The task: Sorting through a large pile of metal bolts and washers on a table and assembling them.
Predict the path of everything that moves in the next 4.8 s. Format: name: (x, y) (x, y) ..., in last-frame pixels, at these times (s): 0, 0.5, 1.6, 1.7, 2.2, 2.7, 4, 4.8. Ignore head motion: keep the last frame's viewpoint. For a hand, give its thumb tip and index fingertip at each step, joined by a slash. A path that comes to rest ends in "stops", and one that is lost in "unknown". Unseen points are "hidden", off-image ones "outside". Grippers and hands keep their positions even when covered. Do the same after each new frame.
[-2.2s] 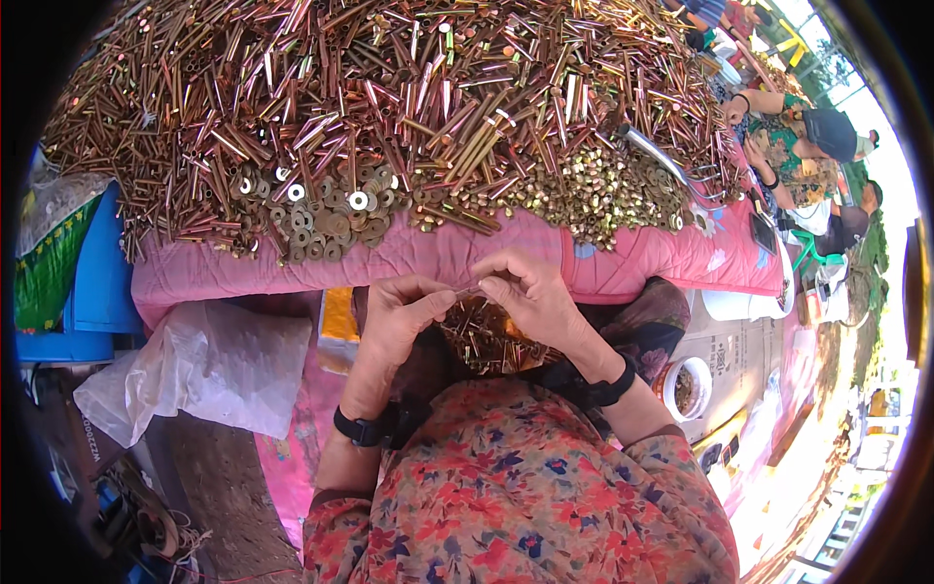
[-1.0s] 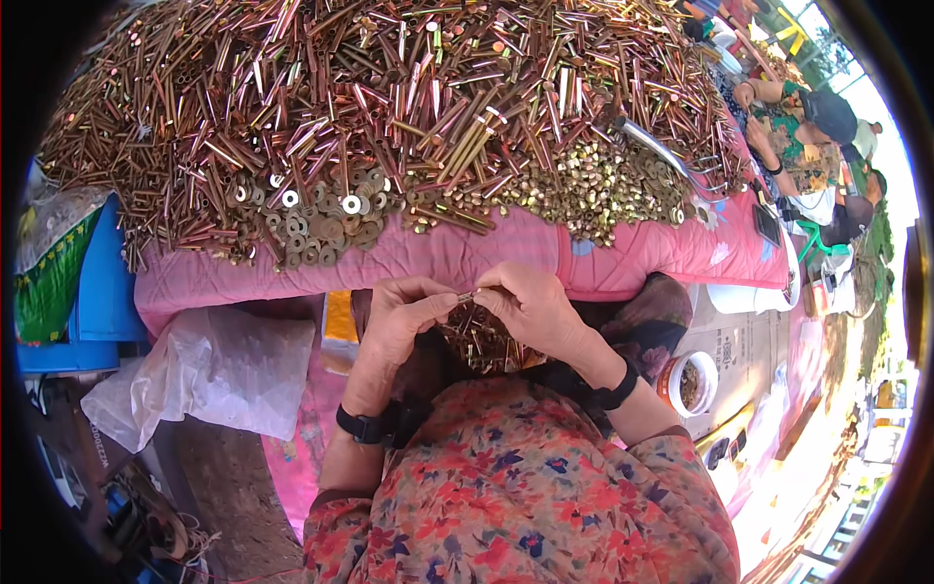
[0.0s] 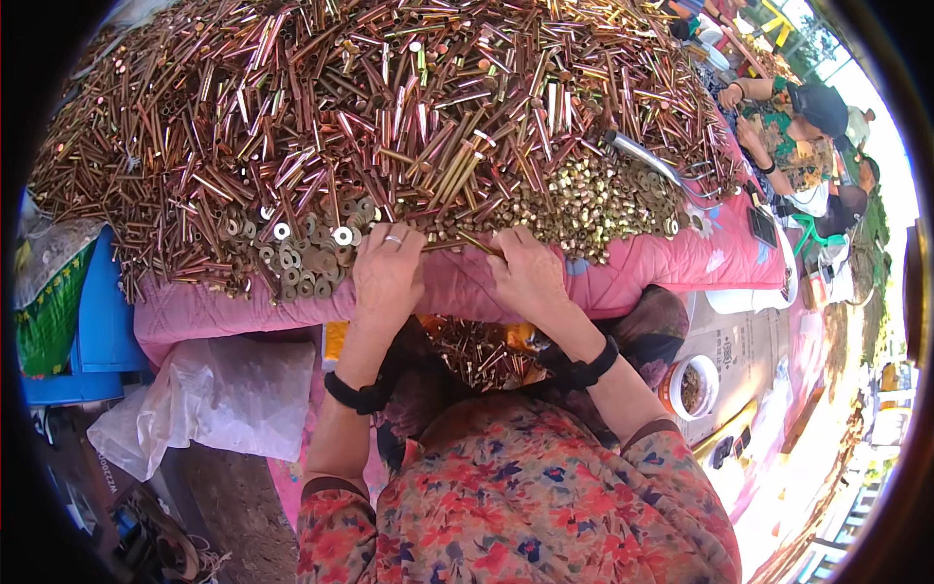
brass-colored bolt: (441, 245) (393, 266) (340, 285) (351, 283) (406, 291) (423, 295) (378, 298) (432, 321)
metal sleeve tube: (479, 244) (461, 264) (461, 264) (461, 264) (461, 264) (458, 260) (369, 297) (433, 326)
flat metal washer: hidden hidden hidden (378, 243) (396, 272) (416, 304) hidden hidden
left hand: (419, 258)/(421, 248) (383, 281)/(390, 283) (338, 296)/(347, 314) (346, 295)/(355, 312) (392, 302)/(404, 314) (407, 307)/(413, 312) (370, 301)/(377, 304) (425, 326)/(424, 323)
right hand: (493, 260)/(498, 248) (487, 235)/(488, 227) (372, 242)/(370, 231) (382, 242)/(382, 230) (428, 293)/(429, 284) (469, 255)/(468, 249) (425, 264)/(428, 256) (455, 307)/(452, 305)

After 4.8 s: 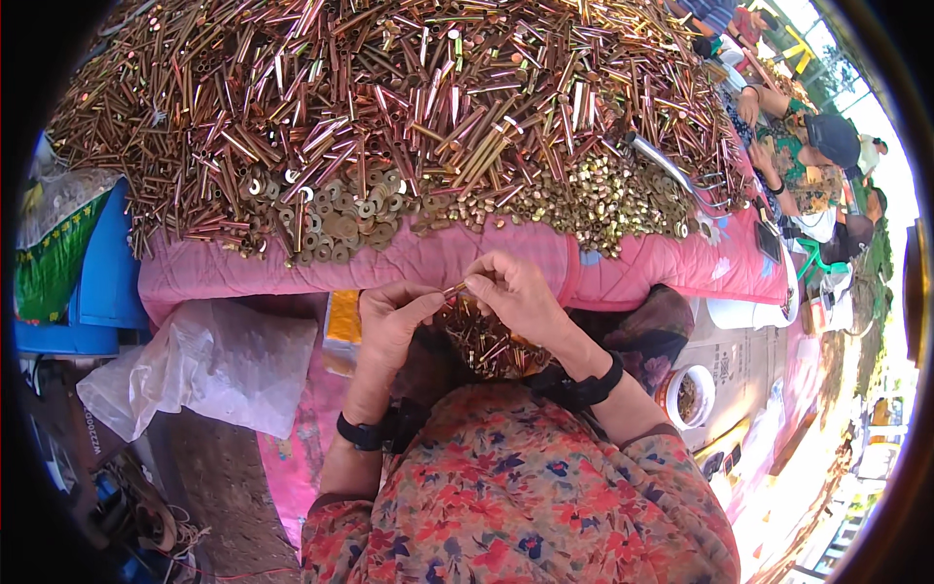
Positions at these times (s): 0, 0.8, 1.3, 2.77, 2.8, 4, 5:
brass-colored bolt: hidden hidden hidden (449, 174) (451, 172) (346, 249) (388, 269)
left hand: (440, 297)/(439, 295) (443, 303)/(442, 299) (448, 304)/(448, 301) (443, 179)/(439, 166) (449, 178)/(445, 163) (351, 271)/(370, 260) (377, 269)/(388, 284)
right hand: (471, 281)/(469, 280) (473, 292)/(482, 283) (474, 295)/(484, 296) (464, 267)/(473, 265) (463, 267)/(472, 265) (418, 231)/(421, 226) (391, 248)/(391, 239)

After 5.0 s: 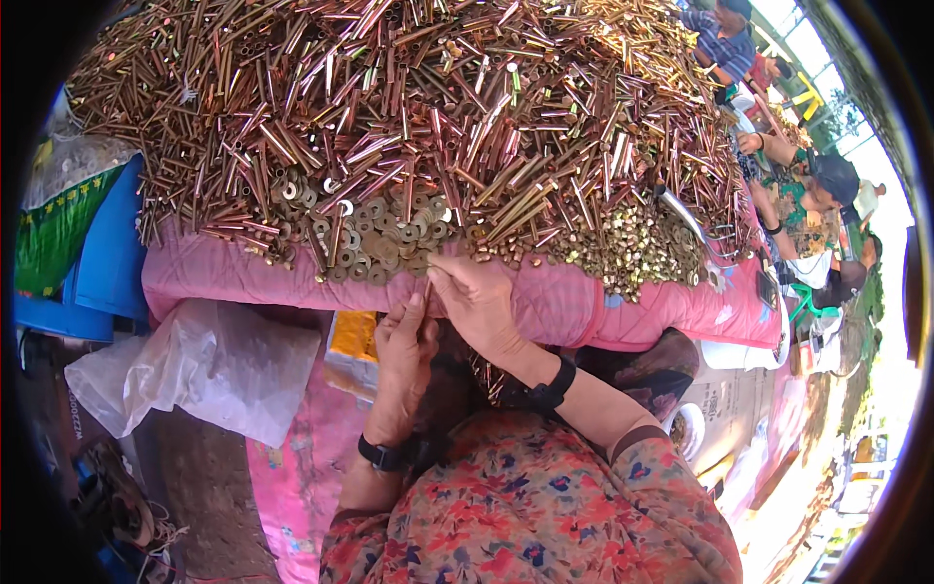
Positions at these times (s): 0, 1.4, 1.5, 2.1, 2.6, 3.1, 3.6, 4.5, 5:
brass-colored bolt: (426, 296) (453, 329) (471, 298) (449, 297) (480, 309) (495, 319) (493, 325) stops
metal sleeve tube: hidden (477, 298) (479, 288) (454, 292) (486, 305) (501, 316) (499, 323) (500, 332) (495, 330)
small brass cone nut: hidden hidden hidden hidden (504, 295) (518, 308) (513, 317) (511, 323) (510, 327)
left hand: (415, 295)/(424, 311) (440, 300)/(446, 293) (459, 305)/(467, 295) (438, 302)/(442, 305) (468, 310)/(467, 312) (477, 318)/(478, 322) (483, 327)/(481, 329) (483, 336)/(482, 333) (475, 337)/(474, 336)
right hand: (435, 277)/(435, 268) (464, 311)/(463, 306) (458, 321)/(461, 310) (514, 269)/(516, 263) (517, 295)/(509, 287) (523, 312)/(517, 292) (517, 319)/(514, 303) (511, 327)/(513, 332) (506, 336)/(513, 325)

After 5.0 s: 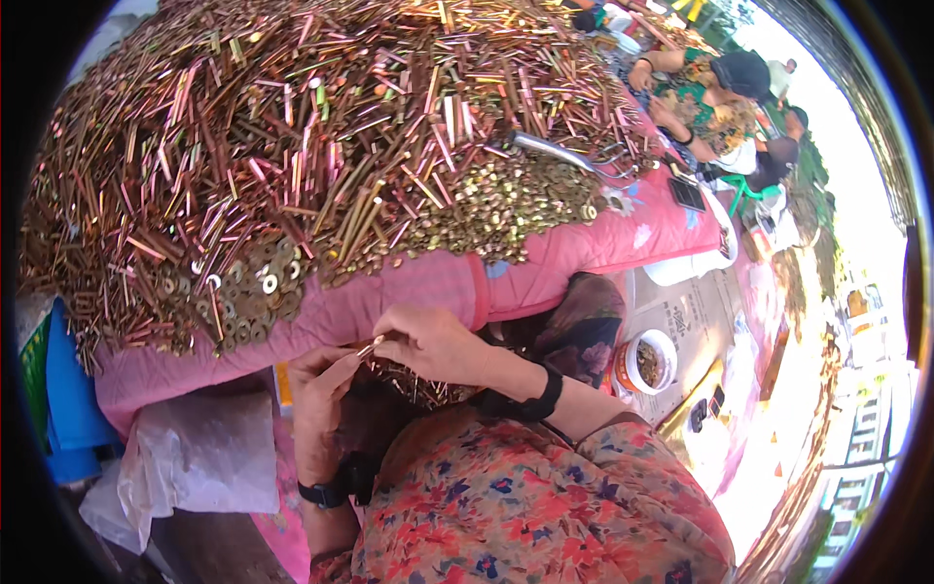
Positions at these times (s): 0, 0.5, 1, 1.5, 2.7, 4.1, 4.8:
brass-colored bolt: (365, 350) (390, 353) hidden hidden hidden hidden hidden
metal sleeve tube: (369, 347) (394, 351) hidden hidden hidden hidden hidden
metal sleeve tube: hidden hidden hidden (234, 271) (320, 276) stops
left hand: (354, 361)/(355, 359) (382, 364)/(387, 366) (206, 324)/(199, 326) (260, 280)/(258, 279) (240, 257)/(238, 247) (281, 345)/(297, 346) (263, 356)/(278, 364)
right hand: (377, 351)/(384, 337) (398, 337)/(409, 342) (394, 331)/(407, 330) (382, 311)/(394, 310) (365, 302)/(377, 298) (300, 318)/(305, 310) (328, 301)/(325, 274)

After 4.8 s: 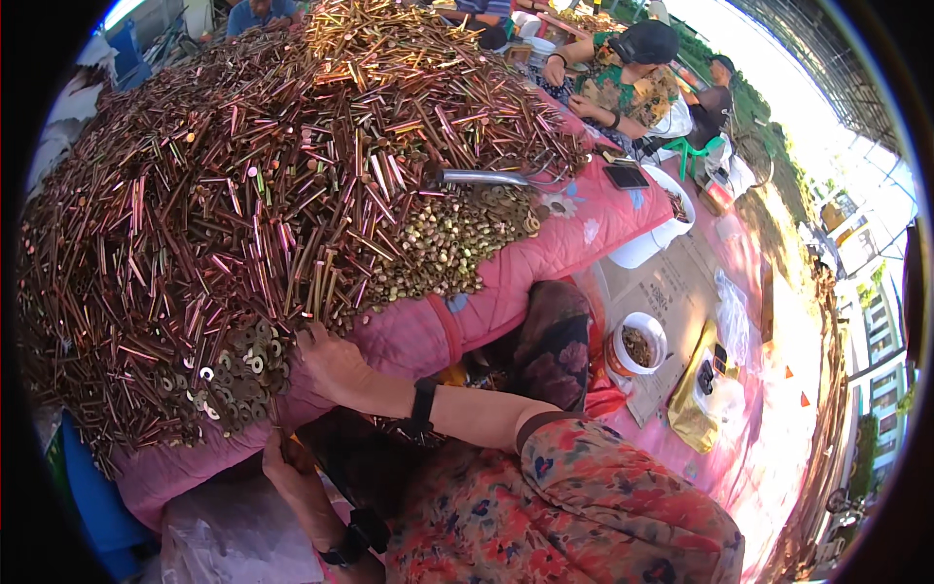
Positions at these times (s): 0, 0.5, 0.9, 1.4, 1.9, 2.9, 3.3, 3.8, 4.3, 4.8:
metal sleeve tube: (307, 346) (311, 345) (337, 353) (322, 379) (296, 404) (336, 412) (348, 409) (348, 415) (365, 416) hidden
brass-colored bolt: (277, 415) (302, 398) (324, 394) (322, 424) (303, 413) (331, 419) (340, 415) (341, 419) (364, 417) hidden
left hand: (270, 431)/(286, 435) (293, 422)/(306, 433) (312, 416)/(320, 420) (300, 416)/(298, 400) (299, 419)/(308, 426) (325, 425)/(329, 424) (335, 424)/(333, 412) (331, 421)/(332, 422) (353, 418)/(356, 416) (244, 317)/(240, 314)
right hand: (317, 369)/(308, 344) (303, 361)/(302, 346) (334, 353)/(330, 347) (326, 392)/(326, 387) (326, 358)/(315, 347) (342, 402)/(344, 395) (346, 408)/(357, 394) (352, 412)/(361, 399) (367, 399)/(385, 396) (378, 381)/(392, 376)

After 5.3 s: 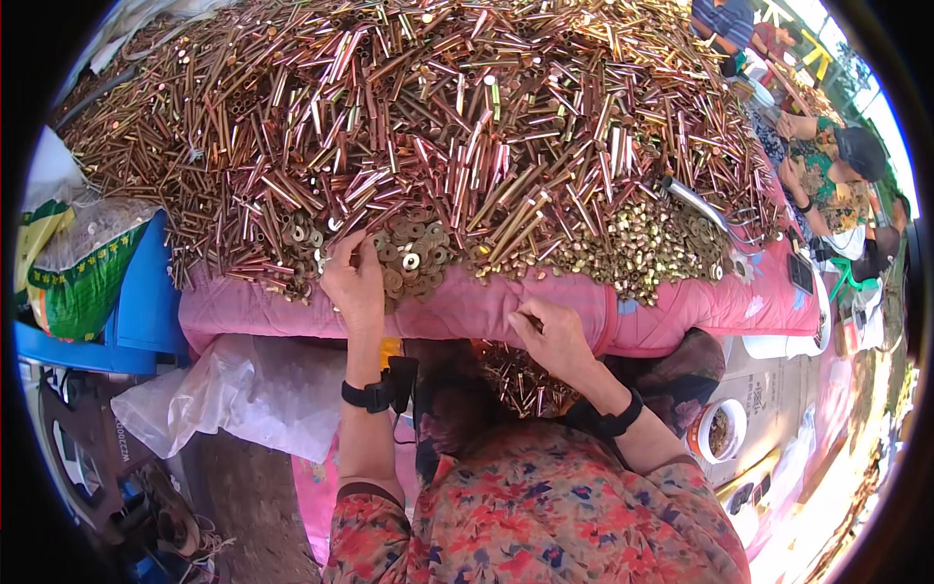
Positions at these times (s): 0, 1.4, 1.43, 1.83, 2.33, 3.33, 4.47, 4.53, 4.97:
brass-colored bolt: hidden hidden hidden hidden (329, 291) (341, 265) (460, 306) (460, 307) (470, 319)
metal sleeve tube: hidden hidden hidden hidden (340, 277) (359, 254) hidden hidden (512, 291)
left hand: (368, 240)/(363, 231) (281, 247)/(274, 246) (279, 248)/(272, 246) (278, 253)/(274, 252) (347, 285)/(342, 288) (356, 272)/(359, 277) (458, 326)/(467, 317) (462, 328)/(471, 320) (450, 332)/(463, 330)
right hand: (514, 318)/(523, 317) (513, 315)/(523, 317) (511, 315)/(521, 317) (512, 315)/(522, 317) (511, 311)/(521, 313) (405, 278)/(412, 271) (478, 296)/(480, 301) (482, 292)/(478, 296) (522, 275)/(518, 267)

